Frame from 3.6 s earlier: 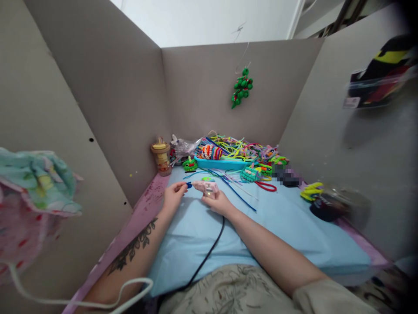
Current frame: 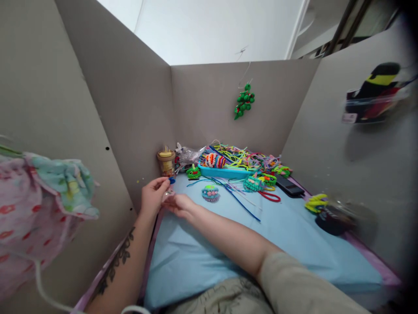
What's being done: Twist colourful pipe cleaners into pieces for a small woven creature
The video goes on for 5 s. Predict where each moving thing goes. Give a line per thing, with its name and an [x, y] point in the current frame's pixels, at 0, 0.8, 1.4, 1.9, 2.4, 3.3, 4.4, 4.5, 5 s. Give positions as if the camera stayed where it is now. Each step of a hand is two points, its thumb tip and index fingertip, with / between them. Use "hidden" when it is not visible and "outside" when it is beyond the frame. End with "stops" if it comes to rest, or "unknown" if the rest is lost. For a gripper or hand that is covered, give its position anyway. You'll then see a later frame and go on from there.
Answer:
small dark blue pipe cleaner piece: [172, 181] [216, 194] [217, 198] [217, 198] [217, 197] [219, 197] [219, 200] stops
left hand: [170, 181]/[168, 179] [215, 195]/[214, 193] [215, 197]/[214, 198] [216, 198]/[215, 199] [216, 199]/[215, 200] [218, 201]/[217, 201] stops
right hand: [167, 198]/[167, 196] [219, 196]/[219, 199] [221, 199]/[218, 200] [221, 200]/[218, 200] [220, 199]/[218, 199] [221, 199]/[219, 198] [221, 199]/[221, 204] stops

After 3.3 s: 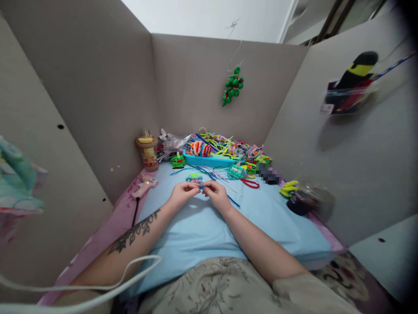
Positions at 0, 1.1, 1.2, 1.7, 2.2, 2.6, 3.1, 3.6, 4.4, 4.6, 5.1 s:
right hand: [203, 188]/[201, 187] [203, 187]/[203, 192] [203, 189]/[204, 193] [203, 191]/[203, 194] [202, 191]/[203, 193] [203, 189]/[204, 192] [211, 184]/[214, 181] [210, 182]/[207, 181] [207, 186]/[211, 183] stops

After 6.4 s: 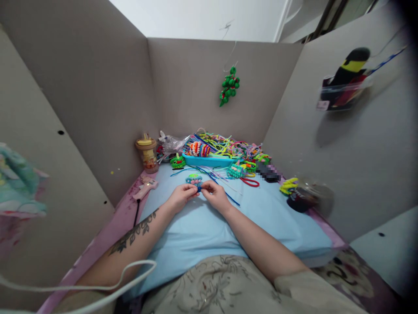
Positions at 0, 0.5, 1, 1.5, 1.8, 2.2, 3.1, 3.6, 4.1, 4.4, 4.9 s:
pink hot glue gun: [147, 188] [147, 188] [147, 188] [147, 188] [147, 188] [147, 188] [147, 188] [147, 188] [147, 188] [145, 185] [161, 172]
small dark blue pipe cleaner piece: [199, 188] [199, 188] [199, 189] [200, 187] [200, 187] [200, 187] [199, 188] [189, 178] [143, 168] [140, 169] [147, 172]
left hand: [198, 189]/[197, 190] [199, 190]/[197, 190] [198, 190]/[197, 190] [198, 190]/[198, 187] [198, 190]/[198, 186] [199, 190]/[197, 187] [198, 189]/[196, 189] [187, 179]/[185, 178] [140, 170]/[139, 168] [135, 172]/[135, 170] [144, 174]/[143, 172]
right hand: [203, 190]/[201, 189] [203, 191]/[200, 189] [204, 191]/[201, 190] [204, 189]/[203, 188] [204, 189]/[204, 188] [204, 189]/[204, 188] [202, 189]/[202, 187] [208, 186]/[210, 183] [165, 194]/[156, 190] [135, 197]/[139, 195] [153, 186]/[156, 185]

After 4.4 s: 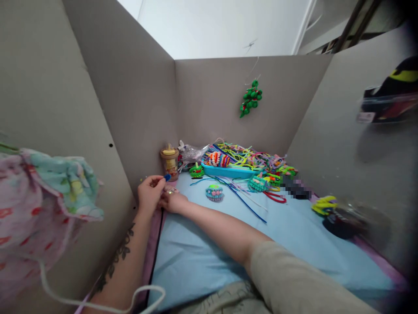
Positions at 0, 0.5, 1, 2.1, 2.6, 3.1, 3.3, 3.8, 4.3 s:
pink hot glue gun: [169, 192] [185, 181] [217, 188] [214, 196] [215, 196] [220, 193] [221, 196] [217, 201] [217, 197]
small dark blue pipe cleaner piece: [167, 177] [174, 180] [189, 188] [195, 194] [196, 194] [196, 193] [194, 191] stops
left hand: [164, 179]/[163, 178] [171, 182]/[170, 180] [188, 190]/[185, 189] [195, 194]/[193, 194] [195, 194]/[193, 194] [194, 194]/[193, 194] [190, 197]/[193, 194] [192, 203]/[197, 199] [189, 201]/[193, 198]
right hand: [160, 203]/[162, 202] [178, 194]/[180, 194] [213, 201]/[213, 194] [210, 208]/[210, 207] [211, 207]/[210, 206] [215, 202]/[214, 195] [215, 204]/[212, 193] [212, 210]/[205, 196] [214, 206]/[211, 195]

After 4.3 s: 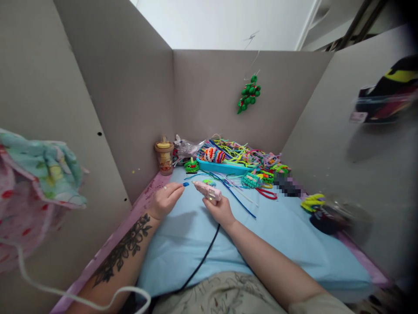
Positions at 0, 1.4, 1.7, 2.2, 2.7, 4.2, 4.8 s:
pink hot glue gun: [208, 191] [206, 193] [204, 197] [205, 196] [175, 190] [169, 188] [169, 188]
small dark blue pipe cleaner piece: [185, 184] [188, 188] [186, 190] [184, 195] [170, 179] [197, 194] [197, 196]
left hand: [180, 195]/[184, 191] [186, 189]/[185, 189] [184, 190]/[184, 190] [180, 195]/[182, 195] [168, 181]/[166, 179] [194, 194]/[192, 194] [196, 197]/[194, 199]
right hand: [205, 200]/[202, 189] [203, 202]/[200, 193] [204, 204]/[202, 196] [204, 205]/[200, 194] [168, 199]/[171, 195] [200, 195]/[200, 196] [200, 196]/[200, 197]

